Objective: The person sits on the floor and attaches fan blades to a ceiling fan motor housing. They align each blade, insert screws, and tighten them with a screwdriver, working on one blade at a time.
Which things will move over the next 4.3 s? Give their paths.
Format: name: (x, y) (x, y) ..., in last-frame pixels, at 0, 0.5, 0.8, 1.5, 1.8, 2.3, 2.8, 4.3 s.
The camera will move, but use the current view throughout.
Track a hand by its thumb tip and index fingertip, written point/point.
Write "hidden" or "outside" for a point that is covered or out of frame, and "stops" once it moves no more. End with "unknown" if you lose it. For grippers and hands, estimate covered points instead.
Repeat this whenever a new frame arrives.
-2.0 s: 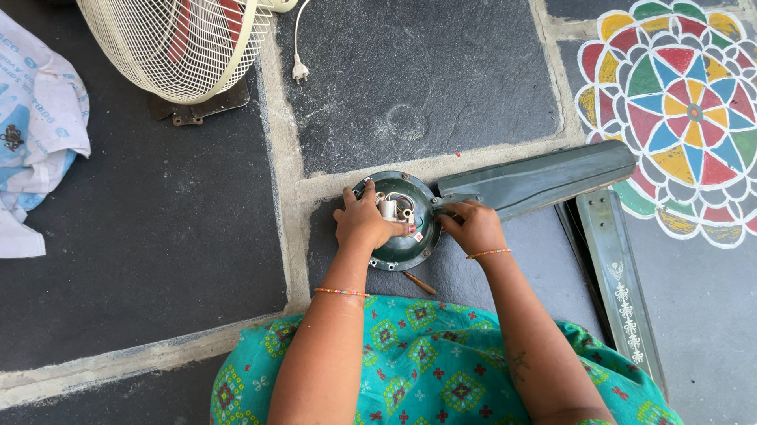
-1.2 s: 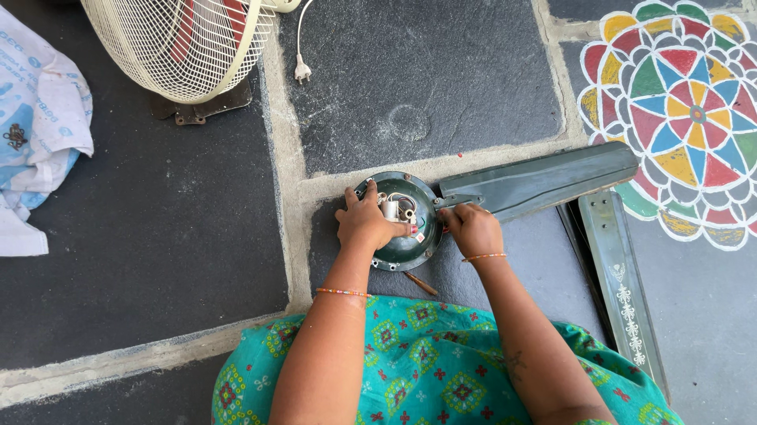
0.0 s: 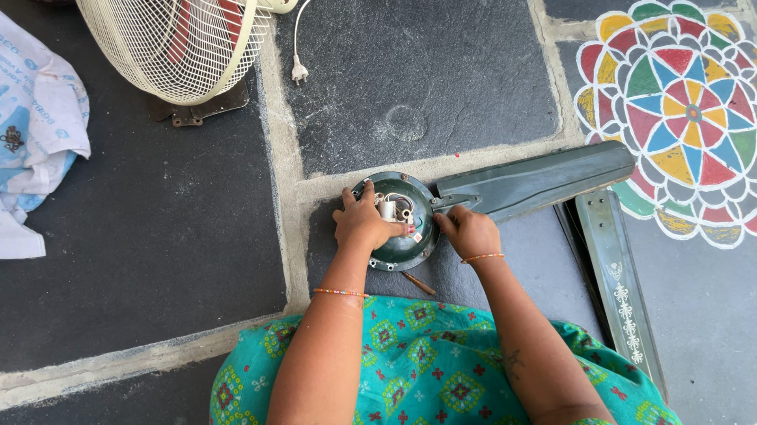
dark green fan blade: (536, 181) (534, 179) (537, 182) (534, 183) (536, 184) (537, 183) (539, 194) (386, 84)
right hand: (438, 218)/(449, 219) (439, 221)/(443, 217) (438, 221)/(442, 216) (437, 220)/(440, 219) (445, 224)/(445, 210) (437, 221)/(439, 216) (456, 234)/(472, 217) (531, 274)/(548, 248)

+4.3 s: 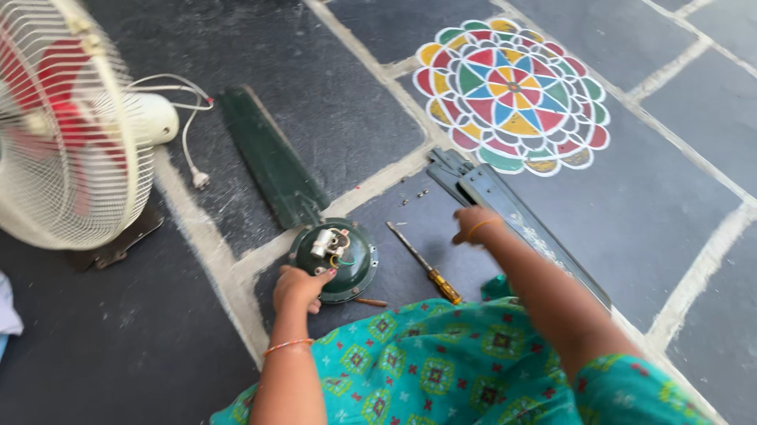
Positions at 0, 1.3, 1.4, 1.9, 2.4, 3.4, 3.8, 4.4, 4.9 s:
dark green fan blade: (270, 157) (249, 182) (249, 186) (234, 170) stops
green fan blade with white motif: (530, 236) (535, 215) (521, 206) (452, 224) (434, 229) (409, 216) (404, 252) (416, 239) (461, 222)
left hand: (334, 271)/(297, 279) (350, 272)/(326, 274) (357, 267)/(338, 256) (340, 234)/(350, 241) (331, 228)/(351, 235) (329, 226)/(323, 228) (355, 270)/(335, 246) (340, 294)/(314, 211) (370, 271)/(340, 228)
right hand: (454, 245)/(457, 220) (504, 234)/(519, 168) (495, 232)/(504, 164) (448, 255)/(438, 206) (438, 261)/(427, 208) (426, 272)/(424, 205) (427, 295)/(395, 225) (437, 273)/(410, 201) (459, 251)/(435, 196)

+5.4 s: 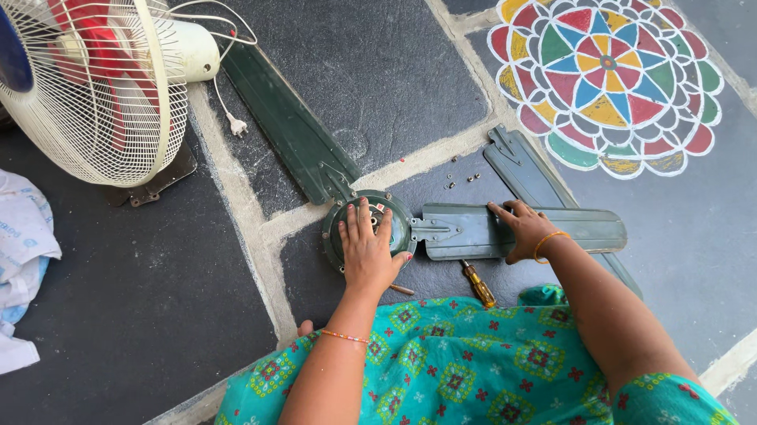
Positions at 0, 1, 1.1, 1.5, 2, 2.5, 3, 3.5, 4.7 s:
round green fan motor housing: (368, 234) (364, 237) (364, 235) (361, 232) (355, 245) stops
green fan blade with white motif: (520, 233) (509, 232) (505, 239) stops
left hand: (409, 256)/(388, 208) (424, 278)/(414, 228) (423, 277)/(413, 228) (421, 257)/(408, 216) (407, 226)/(400, 207) (429, 227)/(408, 206) outside outside (443, 268)/(441, 265)
right hand: (511, 265)/(489, 202) (486, 248)/(477, 198) (477, 218)/(474, 192) (453, 191)/(444, 184) (448, 187)/(449, 178) (458, 193)/(457, 185) (458, 204)/(453, 203) (460, 198)/(457, 198) (457, 272)/(459, 262)

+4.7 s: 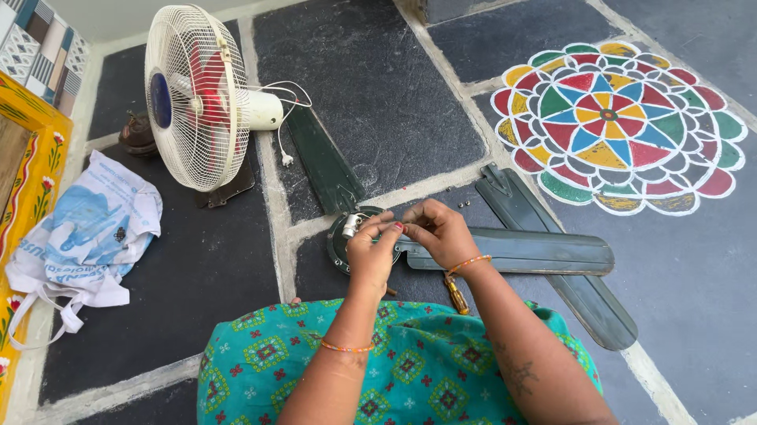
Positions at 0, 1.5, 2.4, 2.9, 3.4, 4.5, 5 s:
green fan blade with white motif: (507, 251) (507, 251) (507, 251) (517, 247) (526, 249) (527, 244) (532, 244)
small metal screw: (400, 224) (404, 226) (416, 222) (420, 230) (418, 224) hidden (418, 226)
left hand: (398, 227)/(400, 227) (404, 232)/(399, 223) (393, 240)/(386, 220) (429, 261)/(423, 279) (435, 251)/(446, 265) (437, 249)/(449, 263) (441, 248)/(452, 264)
right hand: (407, 229)/(410, 223) (411, 229)/(420, 206) (427, 221)/(434, 205) (426, 232)/(429, 219) (423, 223)/(427, 212) (412, 210)/(410, 209) (424, 227)/(422, 224)

